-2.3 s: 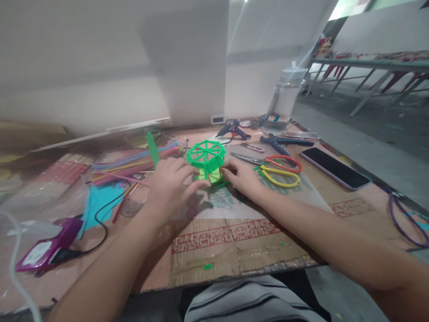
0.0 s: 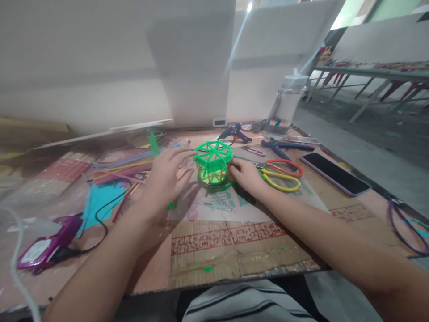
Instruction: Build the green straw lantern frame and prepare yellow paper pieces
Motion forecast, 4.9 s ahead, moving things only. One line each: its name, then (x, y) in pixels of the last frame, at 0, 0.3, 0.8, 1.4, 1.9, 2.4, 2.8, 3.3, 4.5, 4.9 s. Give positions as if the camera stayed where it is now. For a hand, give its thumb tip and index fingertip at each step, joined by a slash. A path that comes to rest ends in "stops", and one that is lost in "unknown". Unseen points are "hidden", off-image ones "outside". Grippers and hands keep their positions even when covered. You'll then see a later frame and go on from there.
left hand: (196, 169)/(198, 158) (211, 181)/(211, 163) (209, 181)/(210, 164) (210, 170)/(212, 164) (212, 170)/(215, 164) (212, 169)/(215, 164) (201, 163)/(208, 164) (202, 174)/(204, 182) (198, 166)/(197, 176) (197, 170)/(206, 160)
right hand: (228, 166)/(222, 169) (230, 164)/(224, 163) (228, 166)/(225, 165) (224, 177)/(218, 174) (222, 178)/(219, 177) (223, 177)/(219, 178) (236, 157)/(238, 161) (227, 171)/(224, 174) (221, 174)/(218, 178) (217, 176)/(217, 167)

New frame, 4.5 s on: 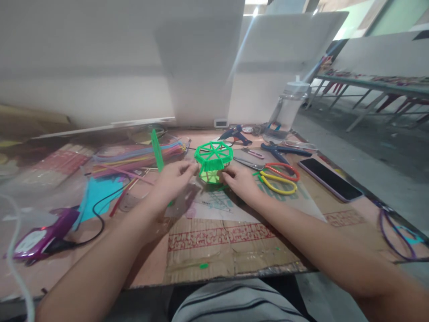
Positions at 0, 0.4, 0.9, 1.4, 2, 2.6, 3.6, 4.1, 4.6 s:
green bendy straw: (224, 186) (224, 186) (224, 186) (224, 186) (224, 186) (224, 186) (238, 168) (234, 170) (235, 174)
left hand: (199, 164)/(197, 175) (197, 169)/(207, 159) (202, 168)/(203, 163) (201, 168)/(206, 161) (197, 161)/(201, 150) (216, 159)/(211, 161) (207, 202)/(211, 196) (215, 193)/(211, 193) (220, 183)/(221, 182)
right hand: (220, 174)/(217, 177) (218, 176)/(217, 167) (206, 171)/(201, 162) (206, 177)/(202, 160) (222, 168)/(216, 170) (238, 153)/(240, 163) (239, 168)/(238, 170) (238, 170)/(237, 173) (234, 174)/(232, 178)

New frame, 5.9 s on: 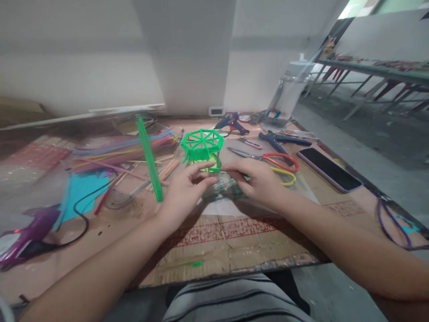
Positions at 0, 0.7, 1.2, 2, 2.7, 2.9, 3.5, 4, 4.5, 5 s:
green bendy straw: (231, 172) (233, 170) (241, 178) (244, 174) (242, 177) stops
left hand: (218, 177)/(214, 162) (218, 176)/(214, 164) (221, 180)/(220, 175) (223, 177)/(216, 174) (223, 179)/(217, 177) (225, 181)/(217, 177) (226, 180)/(218, 178) (225, 180)/(219, 177) (226, 180)/(217, 177) (222, 176)/(219, 176)
right hand: (231, 172)/(221, 171) (233, 170)/(221, 169) (223, 176)/(221, 178) (228, 171)/(217, 169) (227, 173)/(217, 174) (227, 173)/(216, 172) (227, 173)/(217, 173) (227, 173)/(218, 174) (228, 172)/(218, 174) (226, 176)/(215, 177)

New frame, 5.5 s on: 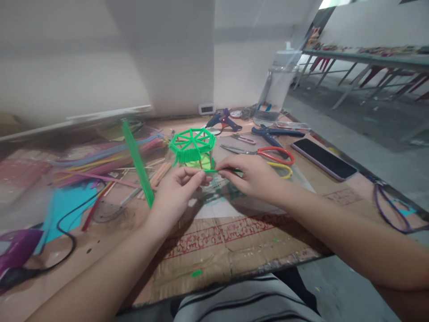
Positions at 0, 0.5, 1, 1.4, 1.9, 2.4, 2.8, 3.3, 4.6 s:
green bendy straw: (237, 172) (228, 166) (227, 167) (227, 167) (230, 167) (231, 166) (230, 167) (230, 166) (217, 178)
left hand: (208, 171)/(205, 176) (205, 169)/(200, 173) (204, 168)/(201, 172) (203, 169)/(200, 172) (204, 170)/(201, 173) (205, 169)/(201, 173) (205, 170)/(201, 173) (206, 170)/(203, 171) (213, 181)/(222, 178)

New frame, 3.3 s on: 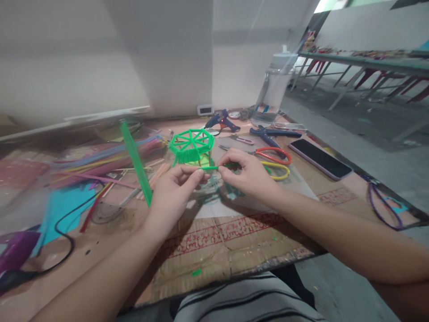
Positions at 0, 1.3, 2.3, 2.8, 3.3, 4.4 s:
green bendy straw: (229, 166) (216, 177) (248, 150) (254, 141) (242, 141) (226, 160)
yellow-handled scissors: (277, 170) (277, 170) (265, 168) (263, 167) (268, 159) (248, 185)
left hand: (205, 170)/(202, 171) (212, 180)/(221, 178) (195, 165)/(191, 168) (193, 164)/(190, 169) (190, 160)/(188, 165) (200, 171)/(200, 175)
right hand: (222, 168)/(220, 171) (217, 171)/(218, 177) (260, 165)/(252, 154) (250, 150)/(243, 142) (257, 158)/(254, 146) (231, 199)/(227, 184)

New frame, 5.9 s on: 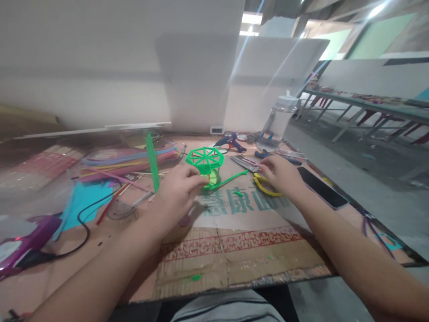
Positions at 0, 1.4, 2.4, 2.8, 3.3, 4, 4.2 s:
blue hot glue gun: (229, 141) (229, 141) (242, 139) (250, 138) (249, 164) (243, 169) (242, 170)
left hand: (202, 182)/(209, 183) (185, 178)/(190, 178) (194, 170)/(197, 171) (193, 161)/(196, 161) (189, 160)/(188, 160) (190, 164)/(193, 167) (190, 164)/(194, 167)
right hand: (258, 168)/(257, 169) (232, 158)/(229, 158) unknown

